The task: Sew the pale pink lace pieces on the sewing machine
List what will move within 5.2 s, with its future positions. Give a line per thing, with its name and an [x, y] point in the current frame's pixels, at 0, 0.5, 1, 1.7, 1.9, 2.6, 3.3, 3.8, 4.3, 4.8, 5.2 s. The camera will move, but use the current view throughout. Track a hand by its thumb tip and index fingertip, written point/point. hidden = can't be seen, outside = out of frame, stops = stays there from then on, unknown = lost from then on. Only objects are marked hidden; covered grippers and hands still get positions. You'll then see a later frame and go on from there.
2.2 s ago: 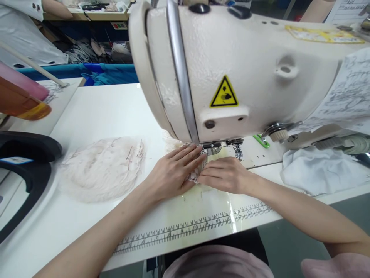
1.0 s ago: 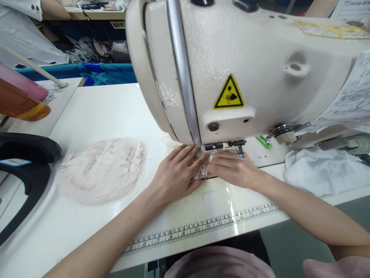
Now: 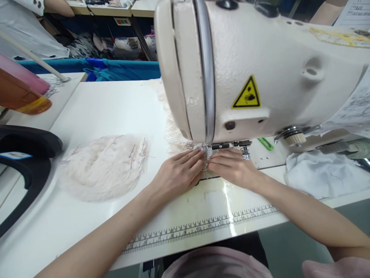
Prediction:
pale pink lace piece: [198, 152] [195, 150] [192, 146] [185, 143] [183, 144] [182, 142] [182, 142] [183, 141] [179, 142] [182, 145] [182, 145]
pale pink lace piece: [105, 166] [105, 166] [105, 166] [105, 166] [105, 166] [105, 166] [105, 166] [105, 166] [105, 166] [119, 165] [116, 167]
left hand: [204, 169]/[206, 161] [201, 162]/[202, 159] [200, 161]/[203, 153] [201, 162]/[208, 152] [201, 161]/[209, 151] [202, 162]/[211, 152] [202, 160]/[209, 151] [203, 160]/[207, 149] [203, 161]/[207, 149] [120, 167]/[122, 169] [105, 166]/[109, 167]
right hand: [215, 164]/[208, 168] [215, 161]/[207, 166] [216, 156]/[209, 158] [216, 152]/[209, 148] [215, 152]/[210, 148] [215, 160]/[211, 152] [213, 160]/[211, 151] [212, 159]/[211, 149] [220, 153]/[220, 145] unknown

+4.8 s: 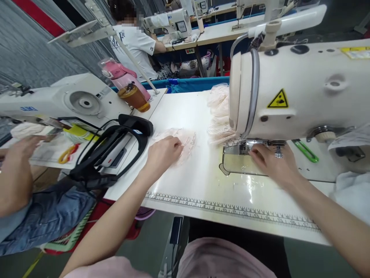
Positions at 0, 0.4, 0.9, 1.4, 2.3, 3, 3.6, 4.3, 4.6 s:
pale pink lace piece: [179, 145] [178, 146] [165, 155] [244, 183] [242, 175] [241, 166] [240, 156] [235, 152] [235, 151]
left hand: [180, 146]/[181, 148] [174, 143]/[175, 145] [162, 121]/[163, 121] [245, 166]/[245, 157] [244, 166]/[246, 149] [245, 173]/[249, 166] [233, 167]/[233, 164] [237, 165]/[239, 168] [240, 170]/[245, 165]

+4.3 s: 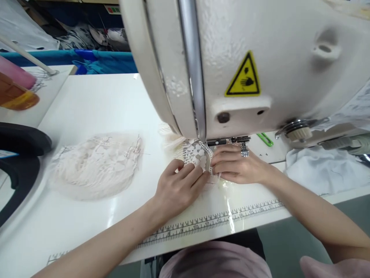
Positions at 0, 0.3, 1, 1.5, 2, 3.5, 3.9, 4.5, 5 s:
pale pink lace piece: [198, 157] [198, 156] [197, 155] [197, 154] [193, 151] [194, 150] [195, 149] [193, 147] [192, 147]
left hand: [203, 173]/[206, 175] [208, 178]/[212, 169] [208, 173]/[213, 166] [206, 173]/[210, 170] [192, 169]/[200, 167] [204, 163]/[209, 150] [203, 165]/[207, 160] [199, 161]/[201, 155] [197, 162]/[202, 153]
right hand: [219, 170]/[216, 174] [218, 167]/[213, 169] [219, 164]/[213, 165] [217, 166]/[210, 167] [210, 165]/[202, 171] [218, 150]/[212, 154] [217, 153]/[208, 154] [210, 161]/[204, 164] [210, 162]/[205, 166]

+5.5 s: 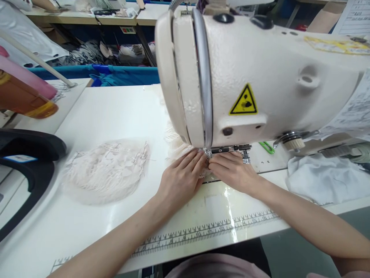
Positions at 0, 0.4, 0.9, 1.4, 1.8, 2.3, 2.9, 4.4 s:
pale pink lace piece: [195, 153] [197, 154] [197, 155] [198, 156] [197, 153] [192, 148] [189, 148] [183, 146]
right hand: [220, 165]/[213, 170] [221, 163]/[215, 166] [223, 158]/[217, 158] [220, 162]/[209, 164] [215, 165]/[207, 167] [219, 162]/[210, 167] [220, 159]/[211, 161] [210, 168]/[208, 154]

